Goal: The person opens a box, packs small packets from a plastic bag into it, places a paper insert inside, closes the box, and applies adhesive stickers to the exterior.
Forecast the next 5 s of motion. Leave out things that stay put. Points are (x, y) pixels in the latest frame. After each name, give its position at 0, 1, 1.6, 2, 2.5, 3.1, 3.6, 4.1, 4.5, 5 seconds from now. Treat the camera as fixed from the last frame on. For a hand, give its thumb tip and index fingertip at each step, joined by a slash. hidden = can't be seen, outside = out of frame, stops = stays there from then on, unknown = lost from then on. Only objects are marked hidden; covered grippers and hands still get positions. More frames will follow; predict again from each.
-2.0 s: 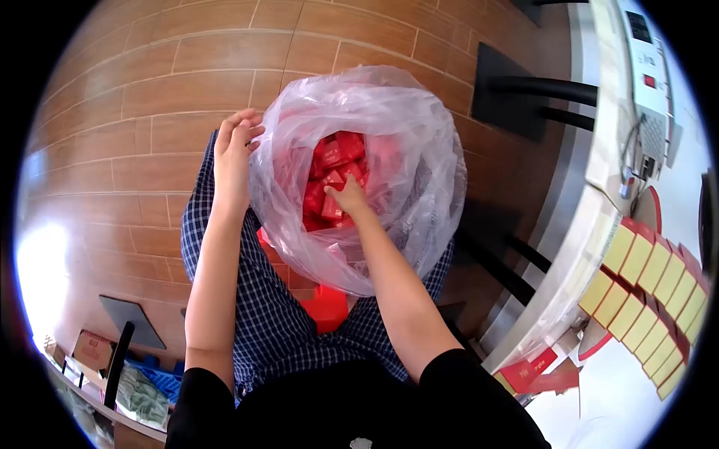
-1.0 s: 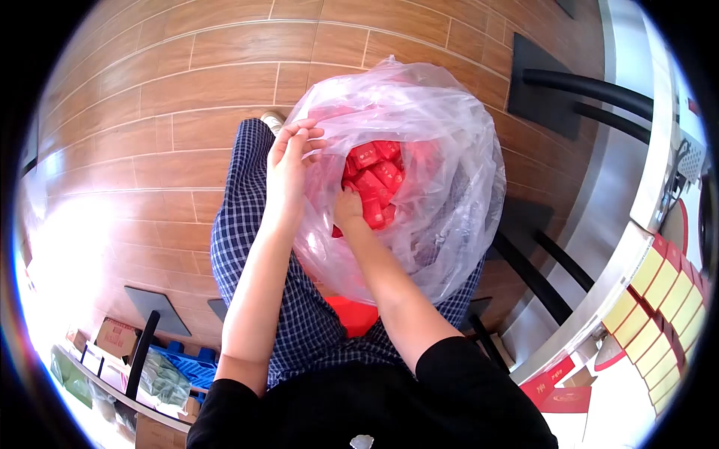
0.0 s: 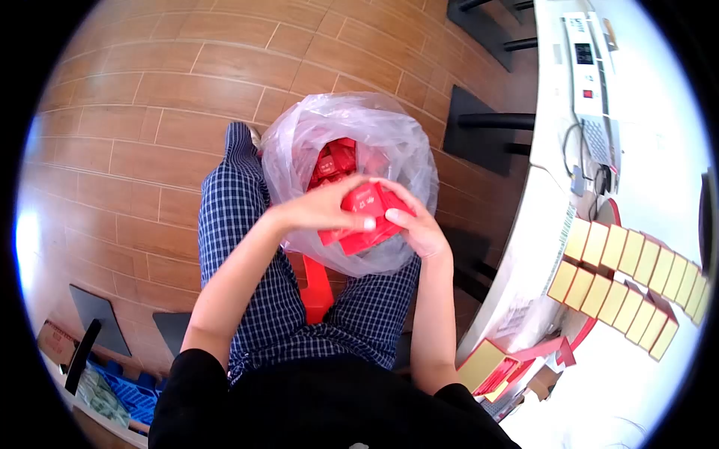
bunch of red foil packets: (366, 218) (447, 408) (529, 440) (526, 411) (523, 393) (527, 392) (520, 390) (513, 385) (510, 386) (507, 385)
left hand: (371, 220)/(373, 176) (467, 398)/(480, 372) outside/(545, 416) (514, 390)/(520, 388) (508, 379)/(512, 375) (506, 382)/(505, 375) (504, 380)/(508, 368) (502, 375)/(510, 368) (500, 378)/(513, 371) (494, 379)/(511, 370)
right hand: (387, 214)/(378, 181) (422, 428)/(439, 428) (525, 430)/(540, 420) (535, 404)/(543, 404) (532, 387)/(540, 387) (533, 385)/(544, 385) (528, 383)/(535, 382) (519, 378)/(525, 374) (517, 379)/(523, 374) (518, 374)/(520, 370)

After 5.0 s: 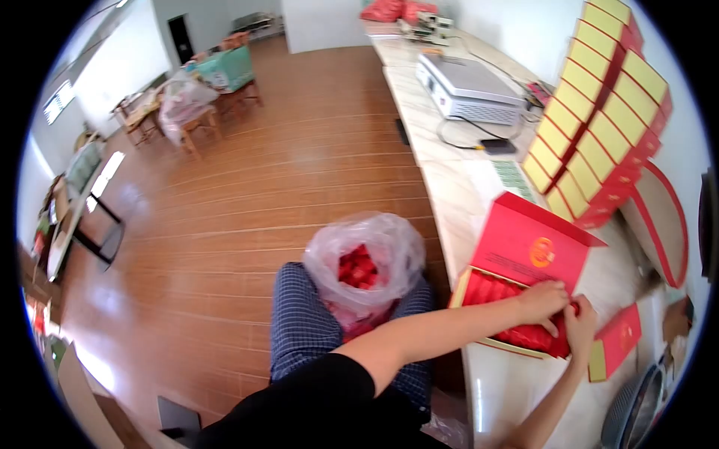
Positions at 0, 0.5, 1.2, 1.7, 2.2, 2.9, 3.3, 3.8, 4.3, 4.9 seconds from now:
bunch of red foil packets: (566, 326) (562, 321) (551, 321) stops
translucent paper insert with red logo: (545, 429) (545, 429) (545, 429) (545, 429) (545, 429) (545, 429) (542, 432) (544, 431) (554, 427) (520, 360)
left hand: (550, 333)/(559, 309) (549, 331)/(558, 302) (553, 312)/(554, 304) (535, 345)/(550, 309) (536, 342)/(550, 307) (537, 340)/(550, 310) (536, 342)/(550, 311) (536, 343)/(551, 314) (549, 377)/(570, 345) (495, 305)/(492, 308)
right hand: (570, 305)/(571, 300) (574, 301)/(574, 303) (567, 292)/(573, 282) (569, 291)/(562, 286) (570, 306)/(558, 301) (560, 380)/(575, 374) (530, 428)/(554, 433) (535, 428)/(560, 433) (574, 420)/(578, 415) (553, 360)/(558, 349)

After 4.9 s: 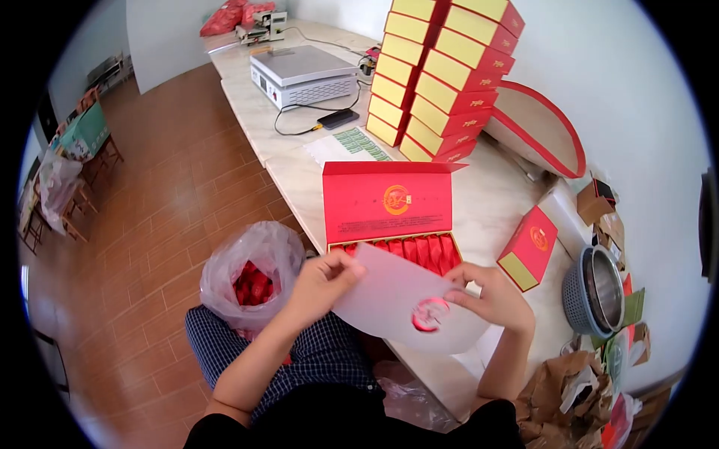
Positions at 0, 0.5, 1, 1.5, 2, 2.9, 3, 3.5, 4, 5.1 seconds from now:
red and gold hinged gift box: (392, 233) (392, 233) (392, 233) (392, 233) (401, 272) (405, 273) stops
translucent paper insert with red logo: (416, 309) (408, 256) (401, 265) (398, 265) hidden hidden hidden hidden hidden hidden
sheet of white QR stickers: hidden hidden hidden hidden (368, 212) (368, 212) (368, 212) (332, 246) (343, 247) (336, 236)
left hand: (359, 269)/(359, 273) (343, 250)/(335, 261) (340, 262)/(328, 269) (323, 245)/(315, 236) (333, 246)/(342, 237) (385, 334)/(396, 293) (393, 339)/(396, 304) (317, 248)/(310, 232) (346, 229)/(337, 211) (358, 227)/(338, 199)
right hand: (450, 295)/(450, 283) (467, 224)/(469, 233) (452, 238)/(456, 240) (457, 225)/(453, 224) (466, 217)/(447, 237) (438, 222)/(432, 221) (420, 216)/(418, 212) (355, 241)/(351, 231) (361, 211)/(357, 206) (370, 204)/(371, 203)

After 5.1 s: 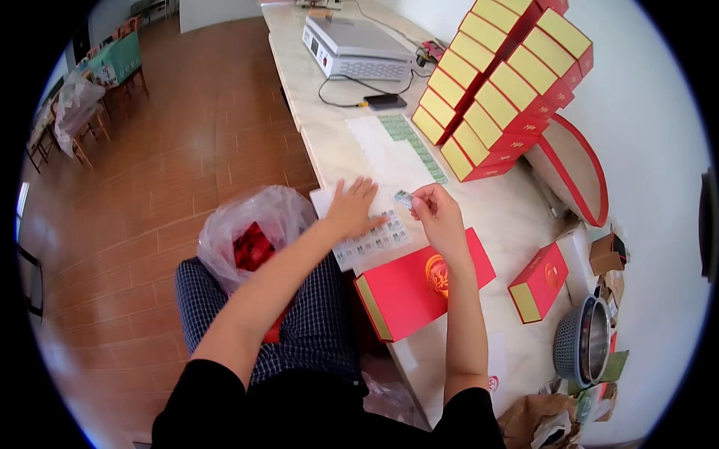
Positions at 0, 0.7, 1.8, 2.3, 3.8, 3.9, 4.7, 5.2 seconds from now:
red and gold hinged gift box: (424, 284) (424, 284) (424, 282) (425, 283) (427, 281) (429, 281) (446, 271) (444, 272)
white QR sticker: (404, 200) (381, 280) (379, 281) (377, 281) (380, 275) (380, 275) hidden hidden
left hand: (387, 219)/(373, 184) (350, 271)/(356, 265) (370, 285)/(368, 268) (370, 288)/(368, 268) (372, 277)/(377, 269) (369, 273)/(376, 266) (343, 217)/(349, 204) (387, 192)/(388, 172)
right hand: (413, 201)/(414, 200) (390, 273)/(389, 251) (392, 272)/(388, 246) (389, 273)/(386, 246) (384, 343)/(406, 312) (389, 338)/(410, 308) (486, 214)/(499, 206) (394, 143)/(407, 130)

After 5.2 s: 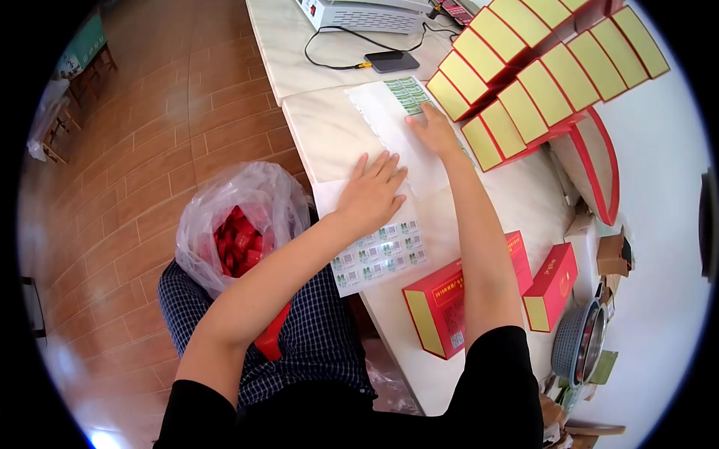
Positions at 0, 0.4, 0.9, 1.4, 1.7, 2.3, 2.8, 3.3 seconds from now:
red and gold hinged gift box: (464, 294) (464, 294) (464, 294) (464, 294) (464, 294) (482, 283) (464, 294) (460, 295)
green label sticker: hidden (419, 111) (449, 95) (479, 207) (474, 296) (511, 328) (484, 332) (468, 332)
left hand: (402, 196)/(404, 168) (404, 186)/(405, 158) (404, 186)/(403, 160) (433, 197)/(432, 202) (456, 296)/(452, 297) (475, 344)/(490, 300) (436, 351)/(470, 312) (426, 354)/(457, 323)
right hand: (407, 120)/(423, 102) (406, 114)/(414, 110) (455, 96)/(455, 102) (486, 216)/(496, 215) (466, 312)/(478, 308) (517, 326)/(520, 321) (486, 330)/(489, 324) (468, 331)/(474, 326)

